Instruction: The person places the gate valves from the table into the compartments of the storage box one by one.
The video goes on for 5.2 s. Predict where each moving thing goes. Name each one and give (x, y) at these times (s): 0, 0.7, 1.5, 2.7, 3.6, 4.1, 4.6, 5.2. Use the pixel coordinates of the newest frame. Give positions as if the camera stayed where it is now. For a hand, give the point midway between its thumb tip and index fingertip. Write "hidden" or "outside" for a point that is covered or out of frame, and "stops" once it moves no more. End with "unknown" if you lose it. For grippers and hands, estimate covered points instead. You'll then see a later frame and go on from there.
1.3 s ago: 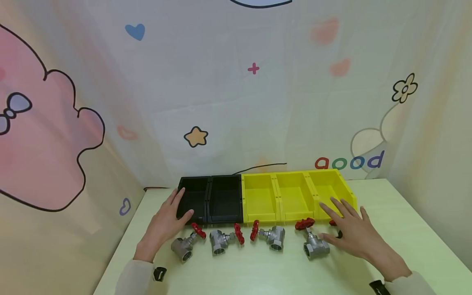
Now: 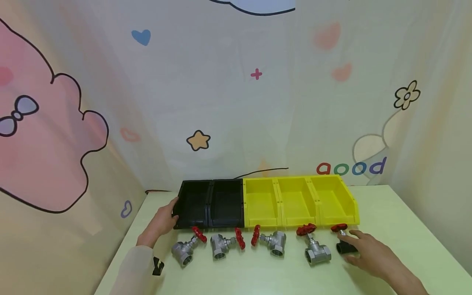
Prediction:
black gate valve with red handwheel: (344, 242) (344, 242) (343, 242) (349, 237) (349, 216) (348, 204) (339, 197) (333, 193)
right hand: (335, 241) (337, 245) (340, 243) (342, 240) (342, 221) (340, 210) (333, 202) (327, 197)

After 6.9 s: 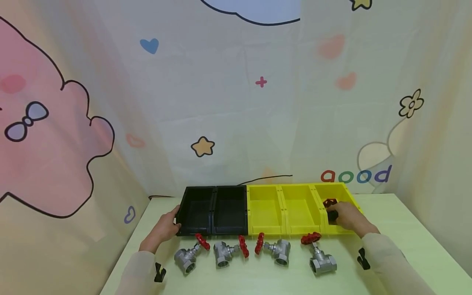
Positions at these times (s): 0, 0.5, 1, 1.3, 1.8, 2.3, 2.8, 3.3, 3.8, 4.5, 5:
right hand: (326, 212) (326, 210) (327, 204) (329, 203) (330, 206) (329, 213) (325, 227) (317, 240) (312, 252) (311, 261) (310, 260)

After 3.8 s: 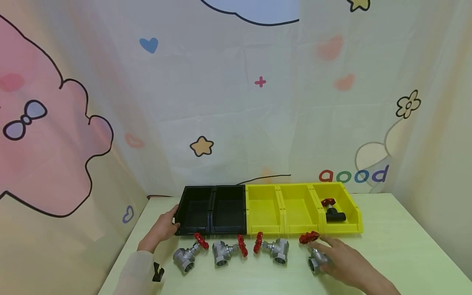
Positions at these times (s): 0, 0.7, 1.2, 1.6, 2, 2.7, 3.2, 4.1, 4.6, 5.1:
silver gate valve with red handwheel: (315, 253) (315, 252) (315, 252) (315, 252) (315, 252) (315, 250) (314, 239) (310, 218) (306, 211) (304, 204)
right hand: (311, 251) (309, 260) (308, 259) (309, 258) (308, 260) (310, 257) (309, 246) (305, 226) (300, 218) (298, 212)

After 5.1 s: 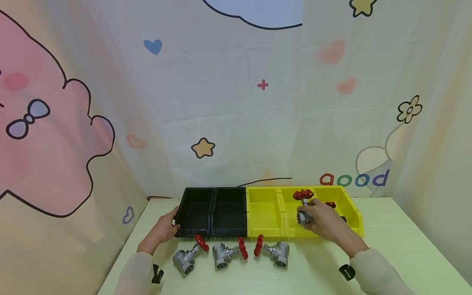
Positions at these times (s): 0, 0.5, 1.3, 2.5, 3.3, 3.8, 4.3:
silver gate valve with red handwheel: (305, 207) (301, 202) (296, 208) (295, 213) stops
right hand: (299, 214) (294, 209) (291, 212) (290, 213) (289, 210) (289, 205) (290, 205)

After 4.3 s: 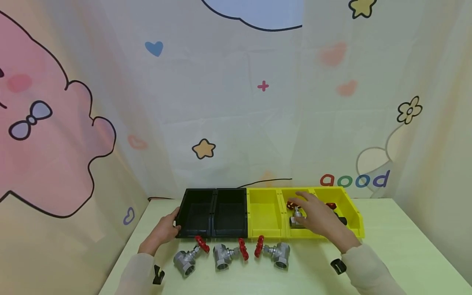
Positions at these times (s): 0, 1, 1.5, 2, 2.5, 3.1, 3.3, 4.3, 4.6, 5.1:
silver gate valve with red handwheel: (274, 252) (274, 252) (274, 252) (274, 252) (273, 251) (272, 250) (272, 250) (273, 250) (272, 247) (273, 237)
right hand: (290, 206) (283, 225) (279, 242) (278, 254) (278, 258) (276, 257) (276, 256) (279, 256) (277, 255) (277, 246)

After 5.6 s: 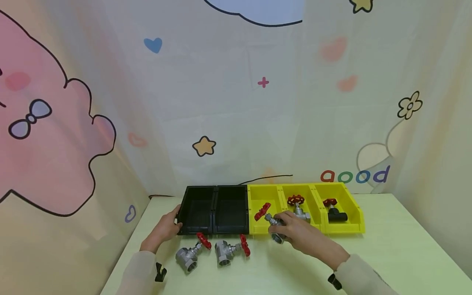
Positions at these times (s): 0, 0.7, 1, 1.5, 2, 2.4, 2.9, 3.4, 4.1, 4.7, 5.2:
silver gate valve with red handwheel: (272, 222) (266, 206) (265, 202) (264, 199) (264, 199) (264, 201) (264, 203) (263, 205) stops
right hand: (275, 230) (268, 216) (265, 210) (263, 208) (261, 206) (261, 208) (260, 207) (260, 207) (260, 210) (260, 210) (257, 207)

